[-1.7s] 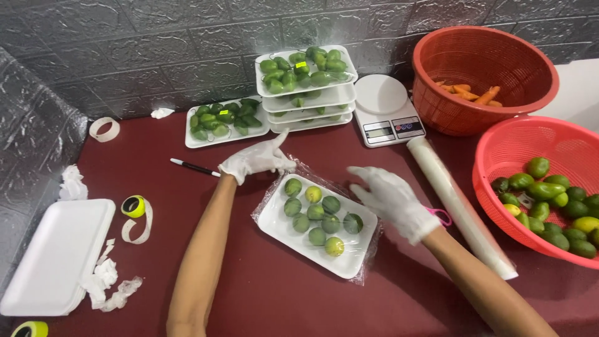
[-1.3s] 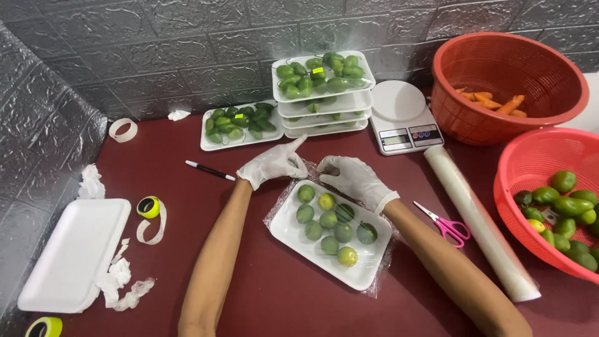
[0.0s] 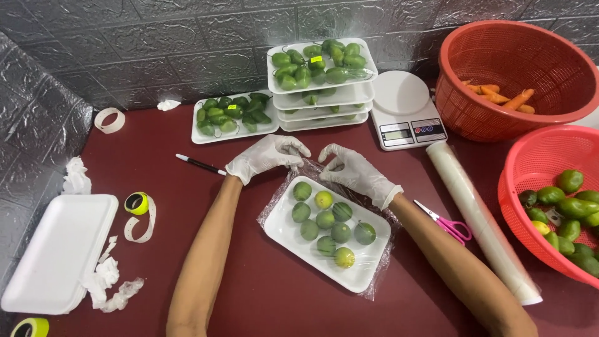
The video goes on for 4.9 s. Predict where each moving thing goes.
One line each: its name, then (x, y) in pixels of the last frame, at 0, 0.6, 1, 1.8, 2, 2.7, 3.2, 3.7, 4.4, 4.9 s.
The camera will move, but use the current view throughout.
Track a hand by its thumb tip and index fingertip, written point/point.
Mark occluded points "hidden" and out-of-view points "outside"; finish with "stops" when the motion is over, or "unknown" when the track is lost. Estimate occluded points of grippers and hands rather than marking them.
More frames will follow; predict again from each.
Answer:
left hand: (303, 163)/(309, 153) (313, 171)/(313, 165) (310, 169)/(309, 165) (334, 189)/(341, 176) (333, 189)/(342, 178) (344, 193)/(348, 187) (342, 192)/(346, 186) (341, 191)/(345, 186) (342, 191)/(346, 186) (326, 161)/(333, 151)
right hand: (320, 180)/(320, 162) (320, 177)/(318, 172) (342, 196)/(332, 178) (362, 211)/(346, 192) (366, 209)/(349, 192) (368, 206)/(346, 186) (348, 204)/(349, 193) (359, 203)/(360, 190) (375, 212)/(369, 203) (394, 216)/(393, 202)

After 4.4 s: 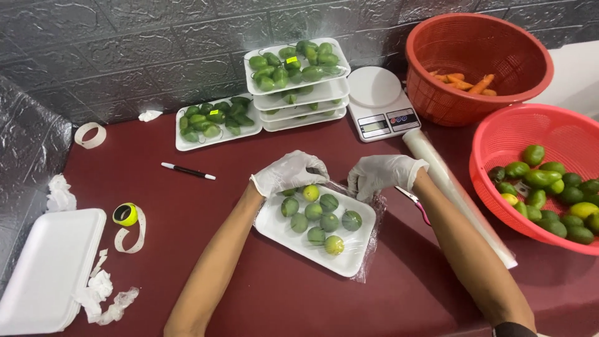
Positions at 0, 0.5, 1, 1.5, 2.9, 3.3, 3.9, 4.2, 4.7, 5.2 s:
plastic-wrapped white tray of limes: (315, 223) (315, 223) (316, 224) (316, 223) (317, 248) (324, 252) (322, 244) (319, 238) stops
left hand: (327, 183)/(331, 178) (309, 156)/(315, 146) (288, 173)/(266, 158) (256, 208)/(246, 185) (284, 304)/(234, 267) outside/(302, 303) outside/(344, 308) (296, 261)/(292, 204) (307, 166)/(303, 164) (302, 183)/(311, 150)
right hand: (361, 200)/(354, 193) (379, 203)/(377, 190) (365, 282)/(374, 272) (358, 282)/(361, 265) (383, 269)/(386, 249) (385, 241)/(380, 224) (352, 184)/(352, 176) (331, 188)/(334, 170) stops

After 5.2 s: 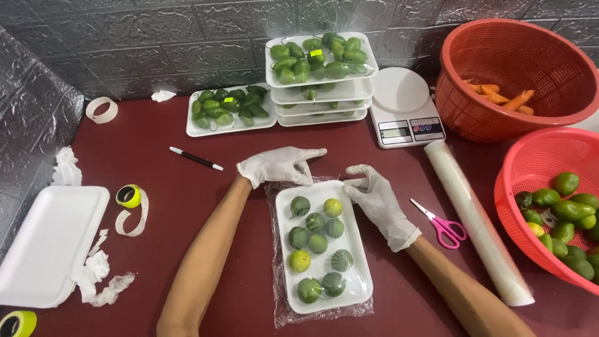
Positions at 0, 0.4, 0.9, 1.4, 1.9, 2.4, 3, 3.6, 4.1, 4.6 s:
plastic-wrapped white tray of limes: (323, 243) (322, 244) (324, 244) (325, 241) (325, 242) (325, 243) (325, 243) (281, 194) stops
left hand: (311, 185)/(324, 150) (314, 183)/(327, 155) (320, 182)/(332, 156) (323, 183)/(334, 163) (326, 187)/(338, 142) (324, 175)/(331, 146) (321, 185)/(332, 141) (255, 158)/(248, 123) (256, 155)/(246, 127) (255, 156)/(251, 128)
right hand: (344, 190)/(348, 172) (346, 188)/(349, 171) (339, 174)/(315, 189) (341, 170)/(331, 192) (342, 170)/(332, 191) (345, 173)/(336, 193) (349, 174)/(335, 188) (341, 196)/(342, 197) (326, 212)/(337, 203) (328, 208)/(334, 206)

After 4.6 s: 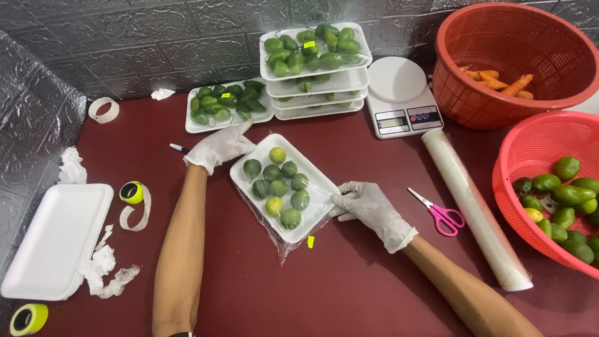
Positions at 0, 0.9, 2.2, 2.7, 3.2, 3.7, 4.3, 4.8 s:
plastic-wrapped white tray of limes: (284, 186) (285, 184) (278, 179) (275, 178) (264, 176) (257, 170) stops
left hand: (253, 151)/(249, 124) (249, 133)/(247, 111) (271, 212)/(266, 206) (260, 207)/(258, 202) (257, 201)/(254, 202) (259, 197)/(215, 167) (251, 194)/(204, 162) (252, 194)/(204, 162)
right hand: (324, 199)/(331, 197) (326, 193)/(329, 192) (319, 188)/(318, 190) (313, 195)/(312, 190) (300, 197)/(301, 187) (295, 191)/(295, 179) (285, 188)/(296, 170) (286, 184)/(293, 177)

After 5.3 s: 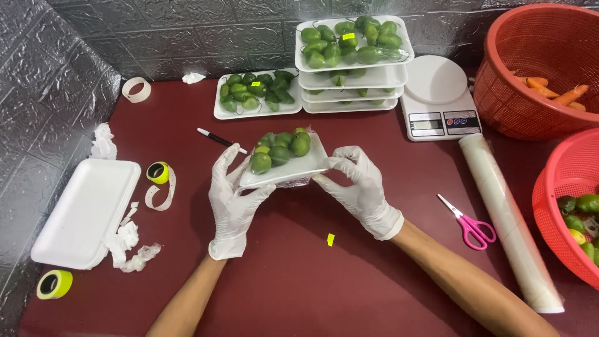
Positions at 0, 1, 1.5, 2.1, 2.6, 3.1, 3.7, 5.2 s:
plastic-wrapped white tray of limes: (284, 161) (290, 170) (293, 170) (292, 170) (288, 168) (288, 169) (289, 169) (296, 171)
left hand: (277, 186)/(234, 148) (302, 196)/(299, 199) (306, 199)/(303, 206) (305, 198)/(303, 205) (298, 192)/(294, 200) (301, 194)/(296, 199) (305, 196)/(299, 198) (289, 205)/(301, 212)
right hand: (316, 173)/(321, 166) (313, 197)/(327, 182) (326, 186)/(319, 194) (318, 193)/(320, 198) (309, 188)/(320, 187) (319, 183)/(317, 185) (304, 201)/(316, 194) (321, 189)/(323, 181)

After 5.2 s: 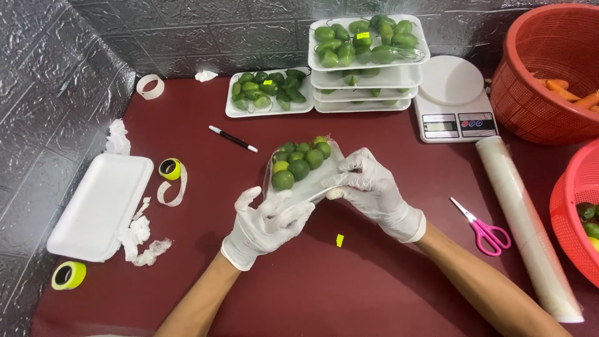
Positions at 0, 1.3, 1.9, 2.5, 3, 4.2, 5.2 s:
plastic-wrapped white tray of limes: (304, 172) (308, 167) (301, 169) (300, 171) (316, 179) (315, 158) (316, 175)
left hand: (296, 206)/(308, 213) (309, 197)/(308, 196) (305, 193)/(297, 195) (305, 197)/(295, 198) (333, 231)/(340, 221) (279, 188)/(292, 171) (287, 182)/(303, 177)
right hand: (329, 190)/(331, 183) (324, 192)/(345, 182) (318, 197)/(337, 189) (329, 201)/(341, 182) (345, 160)/(330, 175) (362, 162)/(340, 177) (346, 163)/(337, 169)

